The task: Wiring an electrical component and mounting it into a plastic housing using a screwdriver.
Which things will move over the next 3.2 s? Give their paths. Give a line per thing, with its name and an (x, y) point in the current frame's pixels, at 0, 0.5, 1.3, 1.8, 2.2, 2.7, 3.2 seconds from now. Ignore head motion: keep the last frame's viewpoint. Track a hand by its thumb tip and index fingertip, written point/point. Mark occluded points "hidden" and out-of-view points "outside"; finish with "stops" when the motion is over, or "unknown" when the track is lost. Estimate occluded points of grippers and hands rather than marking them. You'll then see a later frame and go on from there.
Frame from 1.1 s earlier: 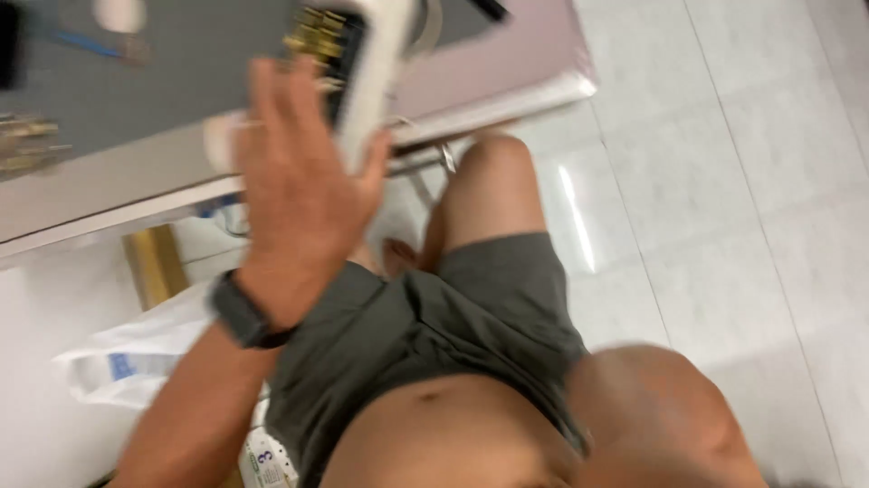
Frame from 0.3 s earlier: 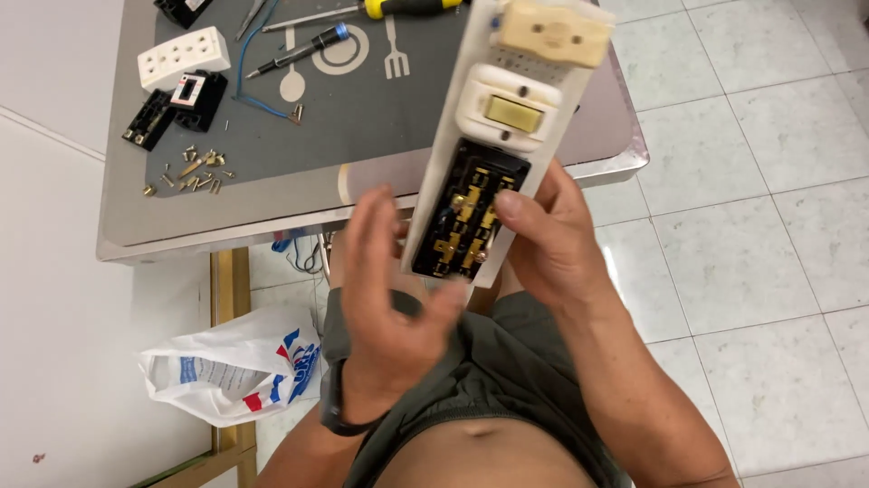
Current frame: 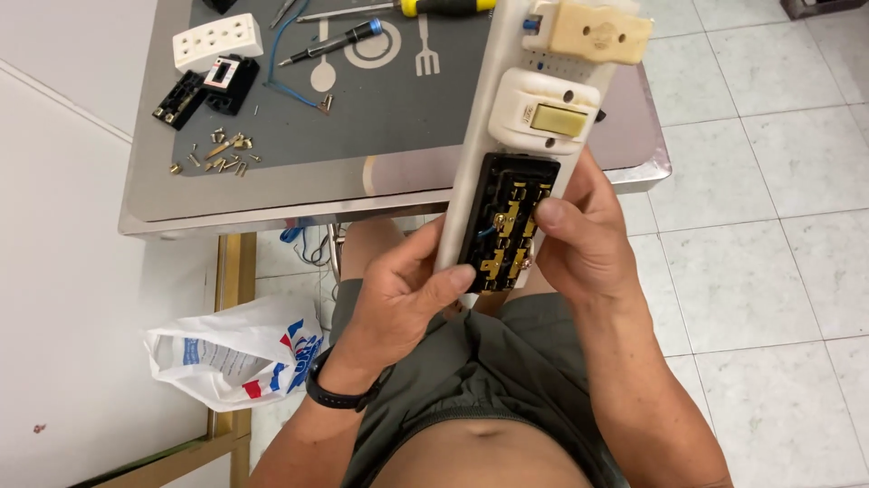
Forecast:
white switchboard with fuse, switch and black socket base: (535, 144) (536, 157) (555, 181) (569, 213) (580, 267) (583, 268) (560, 222)
left hand: (467, 269)/(479, 213) (473, 281)/(475, 231) (528, 317)/(489, 257) (555, 348)/(487, 287) (556, 379)/(493, 362) (562, 381)/(507, 361) (552, 368)/(497, 315)
right hand: (537, 204)/(524, 130) (535, 216)/(564, 119) (528, 252)/(595, 157) (587, 322)/(633, 192) (574, 373)/(667, 232) (573, 371)/(663, 231) (556, 317)/(623, 206)

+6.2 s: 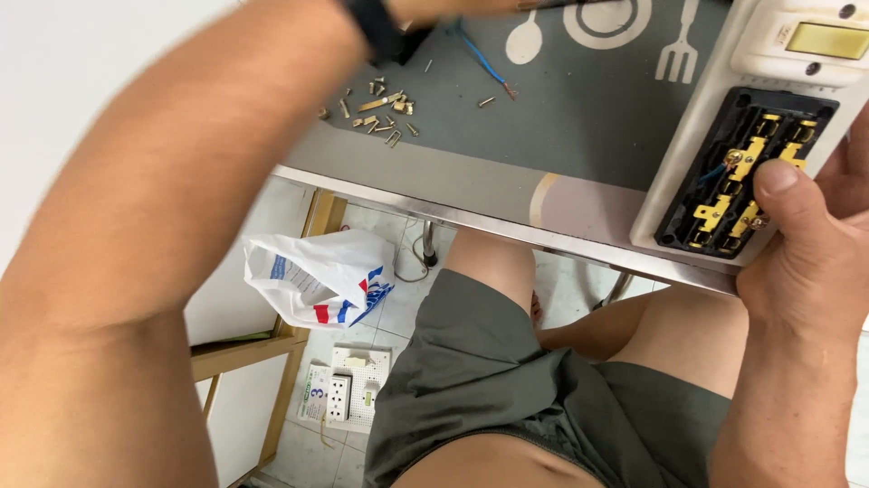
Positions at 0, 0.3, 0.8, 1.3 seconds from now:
right hand: (764, 168)/(831, 79) (769, 176)/(812, 112) (775, 168)/(783, 119) (765, 178)/(863, 70)

